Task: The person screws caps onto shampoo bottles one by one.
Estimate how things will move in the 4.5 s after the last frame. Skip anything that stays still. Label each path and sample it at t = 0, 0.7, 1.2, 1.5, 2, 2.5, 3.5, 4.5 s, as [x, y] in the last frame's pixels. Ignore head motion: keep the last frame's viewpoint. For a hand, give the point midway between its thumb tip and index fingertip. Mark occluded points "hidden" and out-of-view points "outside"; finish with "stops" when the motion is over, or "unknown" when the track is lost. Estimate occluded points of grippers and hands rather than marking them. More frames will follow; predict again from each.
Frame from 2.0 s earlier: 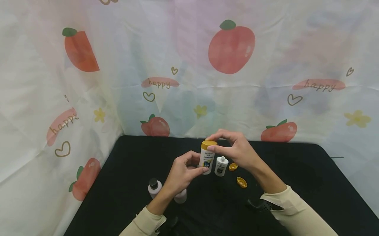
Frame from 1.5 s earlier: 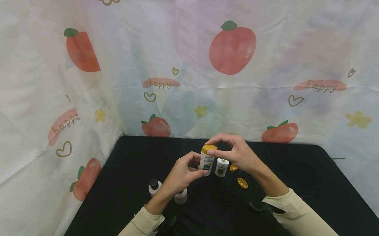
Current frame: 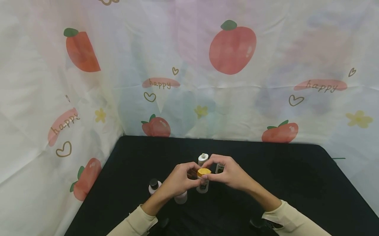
white shampoo bottle: [203, 185] [200, 191] [201, 195] stops
gold oval bottle cap: [204, 172] [202, 179] [202, 183] [201, 184] stops
left hand: [212, 176] [208, 183] [208, 187] [208, 188] [207, 189] [209, 184] [206, 158] [208, 156]
right hand: [209, 172] [207, 180] [207, 183] [207, 184] [206, 187] [212, 183] [237, 161] [240, 165]

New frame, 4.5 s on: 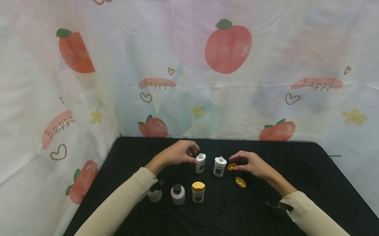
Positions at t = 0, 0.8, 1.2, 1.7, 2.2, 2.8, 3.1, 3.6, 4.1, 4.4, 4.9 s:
white shampoo bottle: [200, 164] [200, 164] [198, 161] [194, 150] [189, 149] [187, 149] [187, 149] [190, 147] [192, 149] [194, 152] [200, 157]
gold oval bottle cap: [232, 167] [231, 166] [231, 166] [231, 161] [232, 157] [233, 155] [232, 153] [230, 149] [228, 145] [226, 144] [222, 143]
left hand: [205, 156] [207, 160] [206, 157] [200, 146] [196, 141] [195, 140] [195, 141] [197, 147] [199, 151] [201, 154] [207, 159]
right hand: [238, 164] [237, 166] [237, 167] [237, 163] [237, 159] [238, 155] [238, 154] [236, 150] [234, 146] [233, 145] [229, 143]

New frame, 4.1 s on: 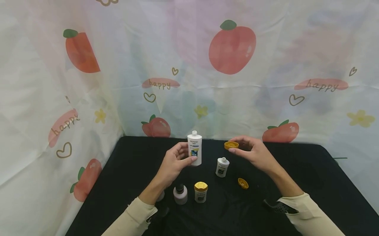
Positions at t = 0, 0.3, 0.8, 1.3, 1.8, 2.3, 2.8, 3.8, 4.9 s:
white shampoo bottle: [195, 149] [197, 152] [204, 157] [205, 158] [206, 159] stops
gold oval bottle cap: [232, 145] [230, 144] [226, 143] [223, 144] [218, 140] [213, 143] [212, 143] stops
left hand: [202, 151] [204, 154] [210, 159] [211, 160] [212, 162] stops
right hand: [237, 146] [236, 145] [232, 144] [229, 147] [226, 143] [222, 144] [220, 145] [222, 145] [218, 146]

